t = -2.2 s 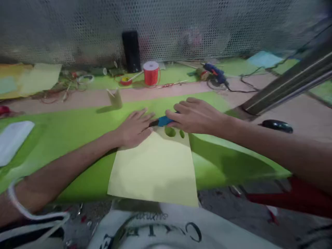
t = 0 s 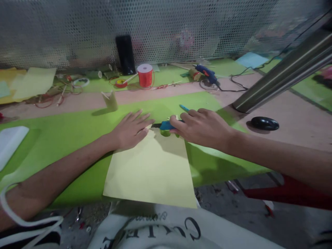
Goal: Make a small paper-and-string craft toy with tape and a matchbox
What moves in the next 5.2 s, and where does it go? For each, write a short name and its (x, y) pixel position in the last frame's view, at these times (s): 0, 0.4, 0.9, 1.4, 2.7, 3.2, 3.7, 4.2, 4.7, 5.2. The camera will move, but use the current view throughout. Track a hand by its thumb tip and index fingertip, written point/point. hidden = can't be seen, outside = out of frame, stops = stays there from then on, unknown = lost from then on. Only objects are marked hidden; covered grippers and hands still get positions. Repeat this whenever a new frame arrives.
pale yellow paper sheet: (150, 166) (151, 166) (151, 166) (152, 165) (158, 160) (158, 161) (159, 161) (159, 161) (157, 160) (153, 159)
blue utility knife: (166, 126) (167, 126) (169, 129) (168, 122) (159, 121) (160, 122) (163, 125) (164, 126) (162, 125) (156, 124)
right hand: (173, 127)/(174, 119) (175, 129)/(176, 121) (175, 134)/(179, 125) (174, 123)/(176, 115) (163, 123)/(165, 114) (166, 125)/(169, 117) (168, 128)/(174, 122) (169, 129)/(174, 122) (166, 128)/(173, 122) (160, 127)/(168, 121)

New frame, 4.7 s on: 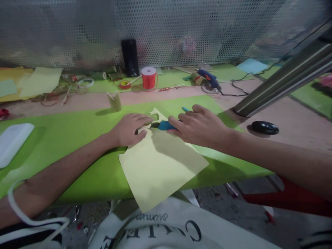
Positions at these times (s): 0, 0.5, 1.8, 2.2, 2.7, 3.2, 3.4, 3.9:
pale yellow paper sheet: (159, 160) (155, 159) stops
blue utility knife: (165, 126) (159, 124) (157, 123) (157, 124) (159, 125) (160, 126) (164, 121) (168, 119)
left hand: (147, 131)/(154, 120) (144, 129)/(152, 118) (140, 129)/(143, 126) (141, 131)/(144, 129) (141, 131)/(143, 129) (136, 123)/(138, 118) (135, 122)/(137, 116) (124, 123)/(127, 119)
right hand: (169, 129)/(176, 123) (163, 128)/(170, 122) (162, 127)/(164, 120) (161, 126)/(164, 119) (164, 129)/(165, 121) (164, 129)/(167, 123) (166, 126)/(172, 121) (167, 124)/(175, 120)

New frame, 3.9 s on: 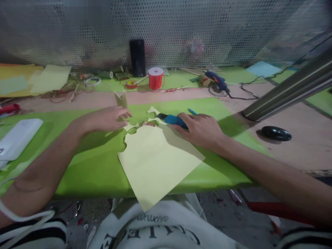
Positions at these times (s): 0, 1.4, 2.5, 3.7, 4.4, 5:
pale yellow paper sheet: (158, 160) (158, 160) (162, 150) (158, 113) (160, 121) (159, 116)
blue utility knife: (173, 120) (173, 122) (168, 119) (203, 117) (181, 99) (177, 98)
left hand: (129, 123)/(132, 118) (94, 226)/(95, 236) (144, 124)/(142, 120) (141, 107)/(136, 106) (142, 121)/(143, 120) (145, 120)/(147, 120)
right hand: (173, 125)/(180, 121) (173, 126)/(179, 123) (165, 129)/(163, 117) (188, 114)/(182, 114) (177, 110)/(171, 107) (173, 107)/(169, 105)

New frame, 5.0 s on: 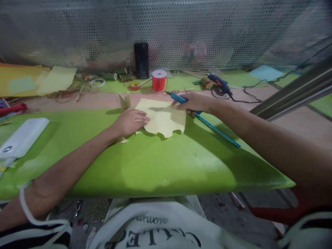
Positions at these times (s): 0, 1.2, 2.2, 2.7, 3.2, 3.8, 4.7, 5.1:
pale yellow paper sheet: (162, 118) (150, 127) (163, 141) (164, 143) stops
blue utility knife: (181, 100) (158, 147) (157, 124) (163, 129) (158, 129) (158, 129) (162, 129) (165, 132)
left hand: (148, 121)/(150, 121) (137, 159)/(141, 144) (145, 155)/(146, 141) (147, 157)/(147, 142) (146, 156)/(150, 142) stops
right hand: (176, 108)/(172, 106) (162, 149)/(146, 137) (155, 130)/(160, 120) (162, 134)/(167, 124) (158, 133)/(161, 123) (158, 133)/(159, 122) (163, 133)/(165, 123) (166, 135)/(171, 126)

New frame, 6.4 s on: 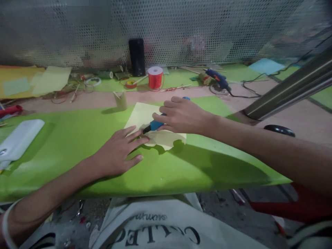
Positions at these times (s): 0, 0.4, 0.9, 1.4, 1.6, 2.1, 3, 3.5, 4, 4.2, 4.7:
pale yellow paper sheet: (151, 127) (151, 126) (151, 125) (151, 125) (150, 124) (146, 121) (149, 119) (154, 120) (151, 119) stops
blue utility knife: (156, 124) (158, 127) (162, 129) (166, 131) (165, 129) (159, 125) (167, 123) (172, 125) (166, 123) stops
right hand: (157, 128)/(156, 117) (161, 129)/(160, 120) (166, 130)/(166, 122) (171, 132)/(171, 124) (169, 132)/(170, 123) (161, 126)/(161, 117) (169, 126)/(171, 117) (175, 127)/(176, 119) (168, 125)/(169, 116) (166, 124)/(168, 115) (169, 125)/(169, 118)

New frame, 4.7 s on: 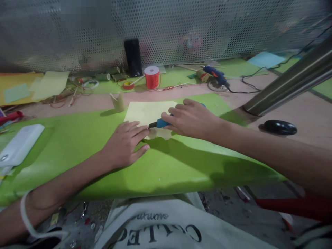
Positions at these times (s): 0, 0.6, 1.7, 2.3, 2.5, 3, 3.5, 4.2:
pale yellow paper sheet: (148, 118) (149, 119) (153, 118) (151, 116) (151, 116) (158, 116) stops
blue utility knife: (162, 123) (165, 126) (169, 125) (167, 121) (167, 122) (173, 121) (171, 126) (171, 130)
left hand: (148, 145)/(149, 132) (148, 148)/(149, 130) (141, 141)/(139, 127) (142, 146)/(142, 133) (142, 137)/(141, 130) (157, 124)/(167, 118) (160, 125)/(167, 118) (161, 127)/(166, 118)
right hand: (167, 124)/(167, 118) (172, 128)/(171, 121) (174, 128)/(176, 121) (169, 124)/(171, 116) (170, 124)/(171, 116) (175, 125)/(176, 116) (189, 131)/(170, 118) (189, 135)/(174, 122)

